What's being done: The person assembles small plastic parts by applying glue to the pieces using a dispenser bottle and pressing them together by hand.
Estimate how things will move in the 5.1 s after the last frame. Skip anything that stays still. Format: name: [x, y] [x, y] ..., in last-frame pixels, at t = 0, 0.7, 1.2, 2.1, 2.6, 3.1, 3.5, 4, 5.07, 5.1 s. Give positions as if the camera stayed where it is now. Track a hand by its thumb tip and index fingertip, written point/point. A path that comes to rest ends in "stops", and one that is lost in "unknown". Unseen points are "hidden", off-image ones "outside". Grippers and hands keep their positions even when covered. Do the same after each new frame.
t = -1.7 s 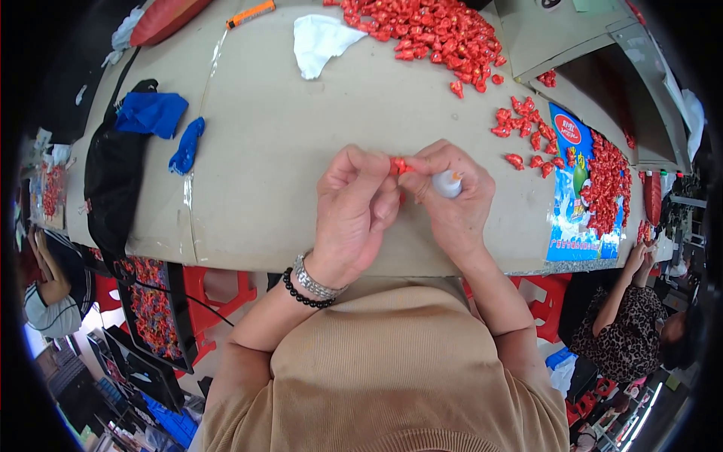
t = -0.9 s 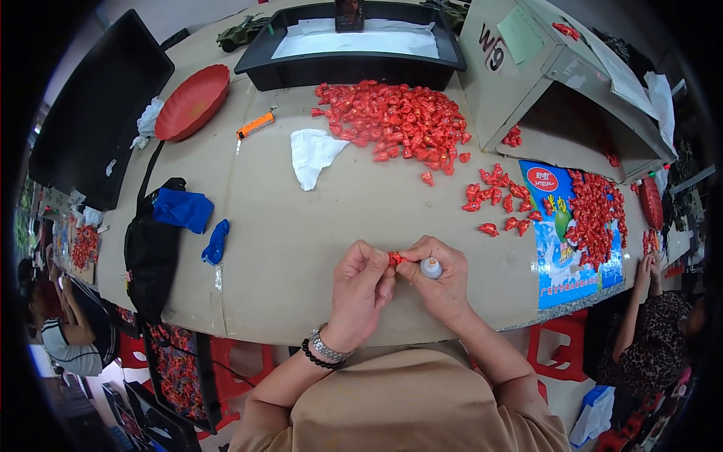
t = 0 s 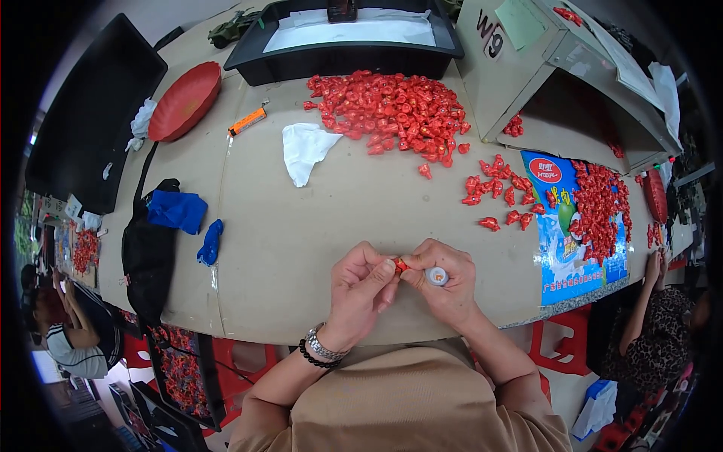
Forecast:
white glue bottle with orange needle tip: [437, 277] [445, 276] [519, 239] [424, 175] [425, 253] [421, 248] [449, 243] [428, 261] stops
assembled red plastic piece: [400, 266] [405, 265] [483, 240] [484, 237] [485, 236] [485, 236] [485, 236] [485, 236] hidden hidden
red plastic cone-shaped part: [425, 171] [425, 171] [425, 171] [400, 217] [381, 253] [370, 253] [355, 242] [359, 247] stops
left hand: [388, 259]/[387, 268] [392, 262]/[395, 268] [370, 282]/[362, 267] [390, 291]/[386, 271] [358, 243]/[387, 238] [358, 247]/[369, 254] [340, 239]/[356, 242] [349, 247]/[360, 236] stops
right hand: [402, 272]/[406, 264] [411, 274]/[415, 265] [496, 237]/[500, 233] [430, 180]/[428, 161] [381, 261]/[387, 250] [403, 265]/[400, 228] [432, 256]/[447, 225] [426, 269]/[435, 256] stops

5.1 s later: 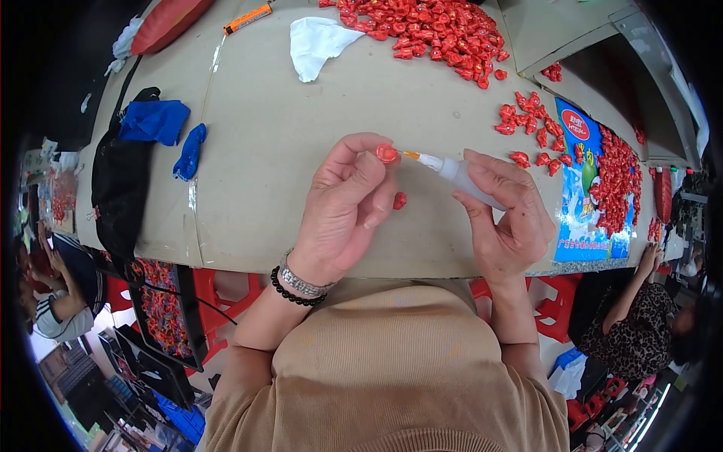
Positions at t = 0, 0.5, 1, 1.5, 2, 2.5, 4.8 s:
red plastic cone-shaped part: [385, 154] [384, 153] [380, 152] [375, 151] [381, 153] [385, 157] [370, 148]
right hand: [458, 188]/[476, 173] [458, 187]/[476, 172] [456, 188]/[475, 172] [455, 188]/[468, 165] [458, 187]/[472, 168] [452, 187]/[469, 169] [441, 194]/[457, 176]

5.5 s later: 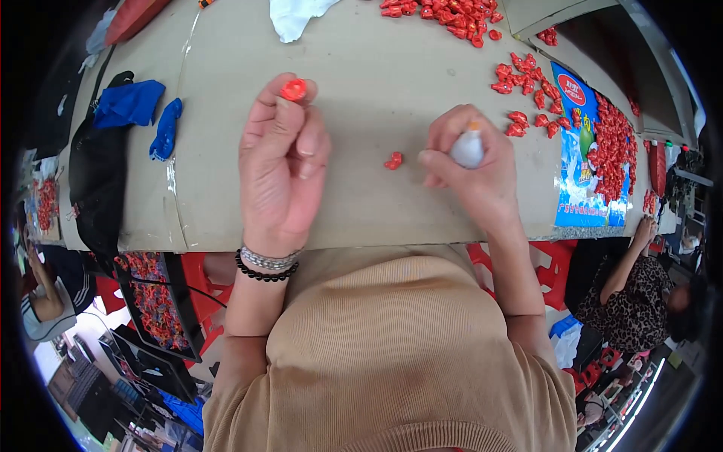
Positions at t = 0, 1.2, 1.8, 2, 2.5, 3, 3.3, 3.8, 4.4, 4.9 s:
white glue bottle with orange needle tip: [468, 148] [471, 120] [475, 132] [471, 137] [460, 145] [445, 162] stops
red plastic cone-shaped part: [294, 89] [385, 132] [395, 145] [395, 154] [397, 150] [390, 165] stops
small red plastic part: [393, 160] [427, 134] [414, 143] [413, 151] [408, 150] [397, 164] stops
left hand: [286, 98]/[296, 78] [365, 129]/[384, 127] [389, 144]/[394, 139] [390, 153]/[393, 148] [391, 154]/[391, 151] [387, 167]/[386, 164] stops
right hand: [431, 154]/[441, 139] [427, 137]/[434, 120] [419, 142]/[427, 132] [416, 147]/[425, 139] [410, 149]/[422, 145] [400, 164]/[412, 158] stops

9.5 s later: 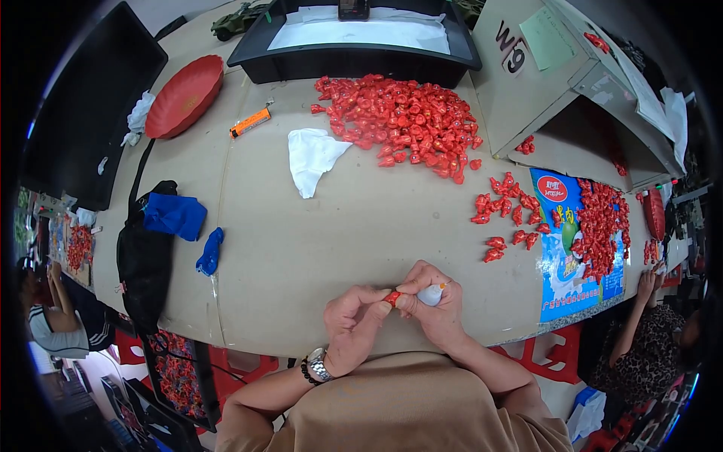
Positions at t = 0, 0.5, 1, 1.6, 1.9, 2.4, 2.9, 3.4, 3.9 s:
white glue bottle with orange needle tip: [430, 295] [431, 294] [430, 295] [430, 296] [430, 295] [430, 296] [431, 294] [442, 291] [461, 306]
red plastic cone-shaped part: [390, 298] [390, 299] [389, 298] [389, 298] [389, 298] [390, 298] [390, 296] [396, 297] [409, 308]
small red plastic part: [396, 295] [397, 295] [396, 295] [396, 294] [396, 295] [396, 295] [397, 293] [404, 292] [421, 307]
right hand: [396, 296]/[404, 292] [397, 296]/[403, 293] [397, 297]/[402, 293] [396, 298]/[403, 292] [397, 297]/[402, 293] [396, 298]/[403, 292] [396, 296]/[403, 290] [405, 294]/[413, 289] [424, 307]/[431, 302]

